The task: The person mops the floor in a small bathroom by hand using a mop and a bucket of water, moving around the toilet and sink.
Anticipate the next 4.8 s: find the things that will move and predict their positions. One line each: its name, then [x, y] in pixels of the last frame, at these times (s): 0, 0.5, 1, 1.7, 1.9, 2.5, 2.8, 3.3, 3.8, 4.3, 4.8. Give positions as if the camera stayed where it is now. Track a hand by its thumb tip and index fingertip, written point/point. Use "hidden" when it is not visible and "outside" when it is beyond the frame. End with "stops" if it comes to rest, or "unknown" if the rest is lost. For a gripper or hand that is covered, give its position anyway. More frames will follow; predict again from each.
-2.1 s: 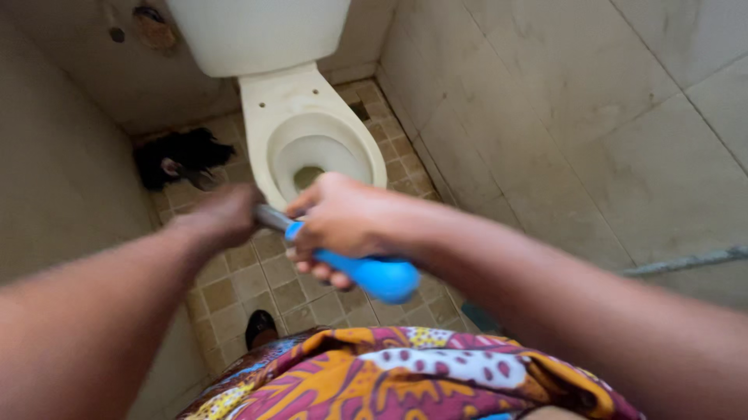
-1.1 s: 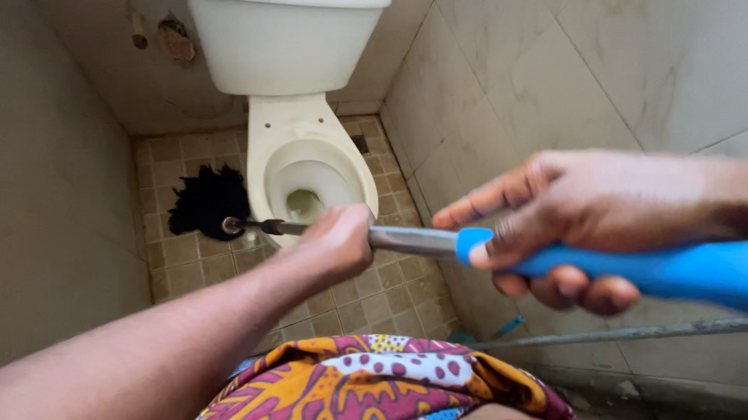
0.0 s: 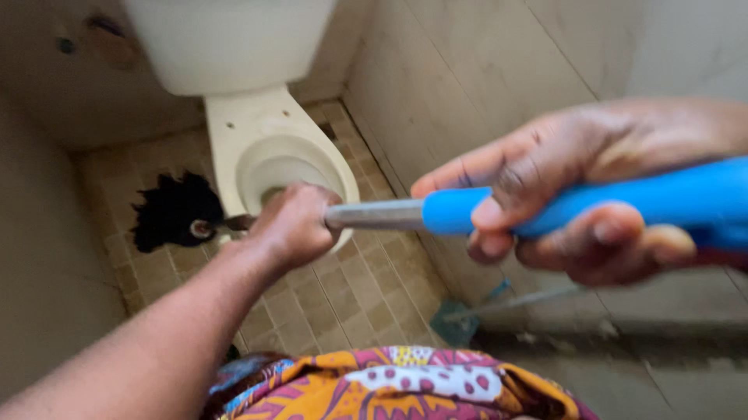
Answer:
black string mop with blue-grip metal handle: [304, 218] [320, 267] [260, 271] [284, 278] [317, 325] outside outside outside outside outside outside
left hand: [334, 226]/[338, 229] [355, 276]/[352, 277] [319, 309]/[319, 306] [285, 279]/[277, 265] [325, 324]/[308, 311] outside [258, 399]/[250, 368] outside outside outside outside
right hand: [497, 215]/[447, 205] [581, 371]/[480, 302] [482, 387]/[438, 333] [336, 359]/[334, 344] outside/[398, 388] outside outside outside outside outside outside

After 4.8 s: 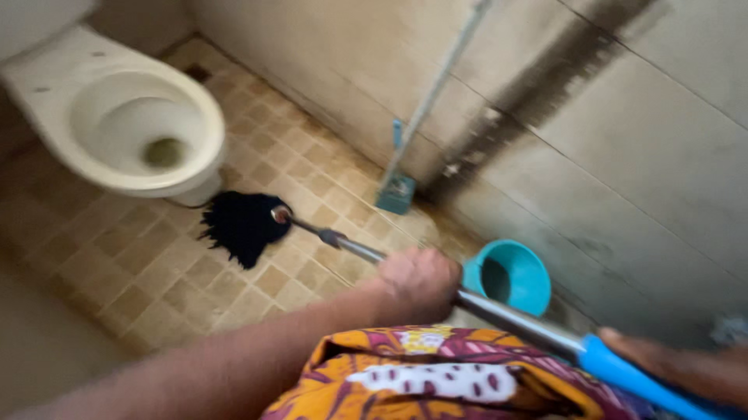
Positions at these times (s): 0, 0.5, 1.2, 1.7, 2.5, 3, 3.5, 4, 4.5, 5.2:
black string mop with blue-grip metal handle: [386, 260] [384, 189] [383, 156] [300, 63] [299, 66] [338, 73] [372, 82] [289, 59] [340, 52] [435, 84]
left hand: [443, 297]/[437, 291] [404, 244]/[385, 220] [425, 213]/[414, 195] [315, 109]/[304, 98] [332, 119]/[328, 116] [368, 123]/[363, 114] [405, 131]/[405, 127] [298, 105]/[297, 75] [378, 104]/[363, 101] [472, 126]/[460, 116]
right hand: [661, 382]/[590, 322] [446, 258]/[434, 232] [558, 277]/[529, 258] [344, 67]/[342, 73] [395, 94]/[380, 88] [445, 112]/[428, 97] [527, 116]/[498, 105] [351, 82]/[335, 81] [466, 60]/[434, 54] [608, 112]/[564, 91]

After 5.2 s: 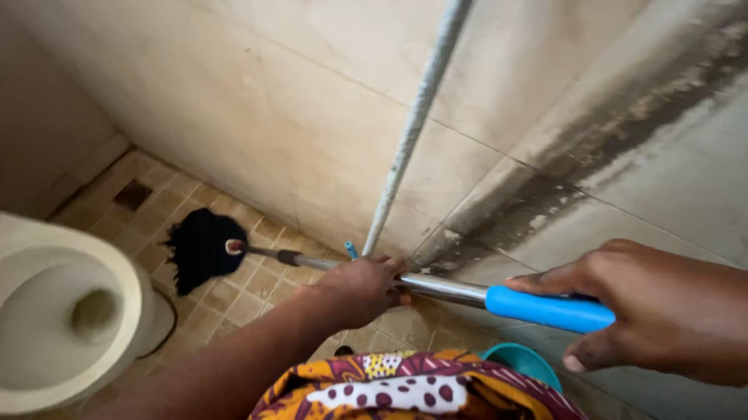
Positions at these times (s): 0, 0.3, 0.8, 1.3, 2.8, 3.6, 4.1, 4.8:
black string mop with blue-grip metal handle: [345, 270] [349, 267] [236, 417] outside [515, 406] outside outside outside
left hand: [407, 302]/[395, 275] [411, 287]/[388, 265] [335, 388]/[310, 368] outside [531, 381]/[517, 364] outside outside outside
right hand: [574, 366]/[513, 287] [587, 339]/[515, 271] outside/[429, 370] outside outside outside outside outside

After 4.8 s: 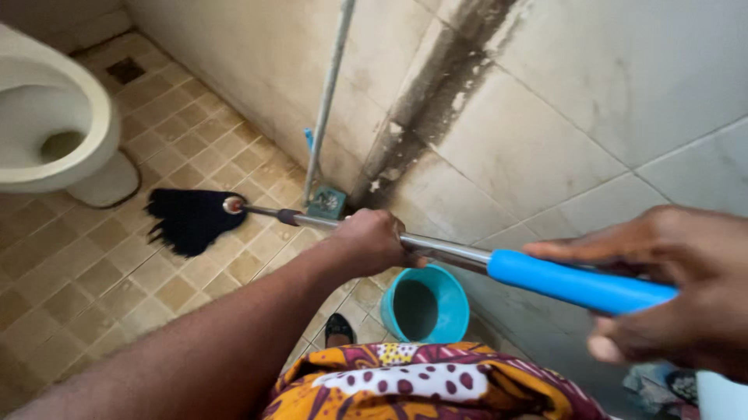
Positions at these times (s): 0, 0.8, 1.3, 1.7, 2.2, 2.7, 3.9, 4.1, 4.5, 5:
black string mop with blue-grip metal handle: [362, 233] [147, 272] outside outside [218, 323] [443, 316] [341, 319] [378, 286] [418, 237] [290, 340]
left hand: [417, 266]/[391, 253] [227, 276]/[220, 267] [58, 272]/[53, 241] [63, 265]/[45, 226] [271, 303]/[266, 288] [480, 325]/[451, 307] [371, 288]/[353, 282] [402, 255]/[384, 247] [441, 222]/[416, 208] [319, 305]/[300, 293]
right hand: [589, 329]/[539, 260] [306, 297]/[274, 258] outside [27, 293]/[14, 282] [422, 419]/[335, 353] outside/[682, 337] [688, 357]/[563, 287] [721, 336]/[614, 280] [738, 248]/[690, 188] [507, 253]/[496, 227]

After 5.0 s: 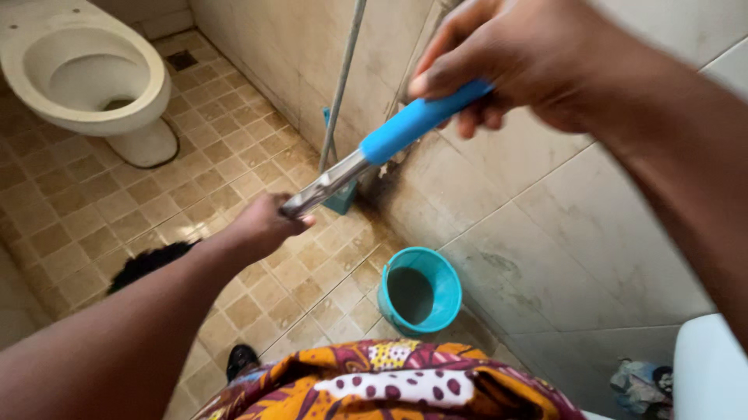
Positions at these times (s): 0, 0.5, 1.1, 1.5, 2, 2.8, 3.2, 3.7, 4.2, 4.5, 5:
black string mop with blue-grip metal handle: [283, 211] [254, 261] [244, 290] [243, 287] [271, 292] [283, 223] [150, 232] [62, 272] [107, 268] [80, 290] outside
left hand: [315, 222]/[301, 215] [283, 269]/[267, 262] [273, 304]/[257, 287] [269, 306]/[254, 290] [261, 317]/[260, 293] [313, 247]/[301, 241] [227, 225]/[213, 231] [183, 232]/[162, 250] [199, 243]/[176, 250] [195, 254]/[173, 260] [108, 279]/[91, 287]
right hand: [422, 85]/[426, 85] [381, 199]/[375, 187] [392, 155]/[393, 150] [391, 139]/[392, 134] [420, 185]/[420, 183] [372, 84]/[374, 93] outside unknown

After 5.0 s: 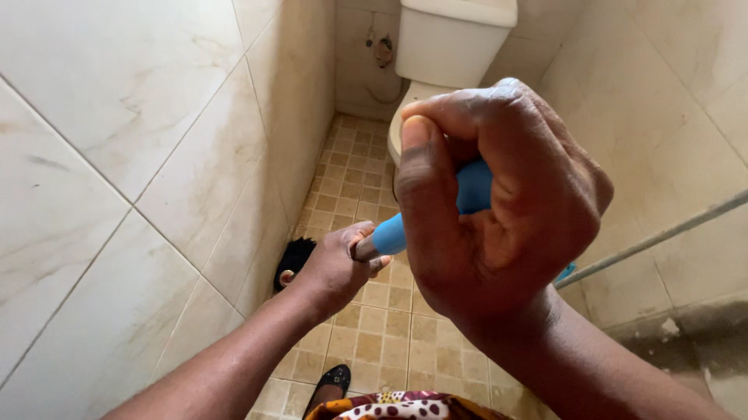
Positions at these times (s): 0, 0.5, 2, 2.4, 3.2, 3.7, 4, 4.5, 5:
black string mop with blue-grip metal handle: [358, 251] [464, 297] [385, 392] [428, 380] [390, 406] outside outside [396, 403] [444, 415]
left hand: [389, 259]/[378, 257] [468, 314]/[448, 305] [376, 348]/[376, 366] [430, 326]/[426, 339] [386, 359]/[378, 367] [405, 375]/[394, 378] [455, 381]/[442, 381] [391, 366]/[379, 365] [428, 352]/[414, 345]
right hand: [429, 119]/[428, 144] [618, 257]/[616, 252] outside outside/[459, 409] outside outside outside outside outside

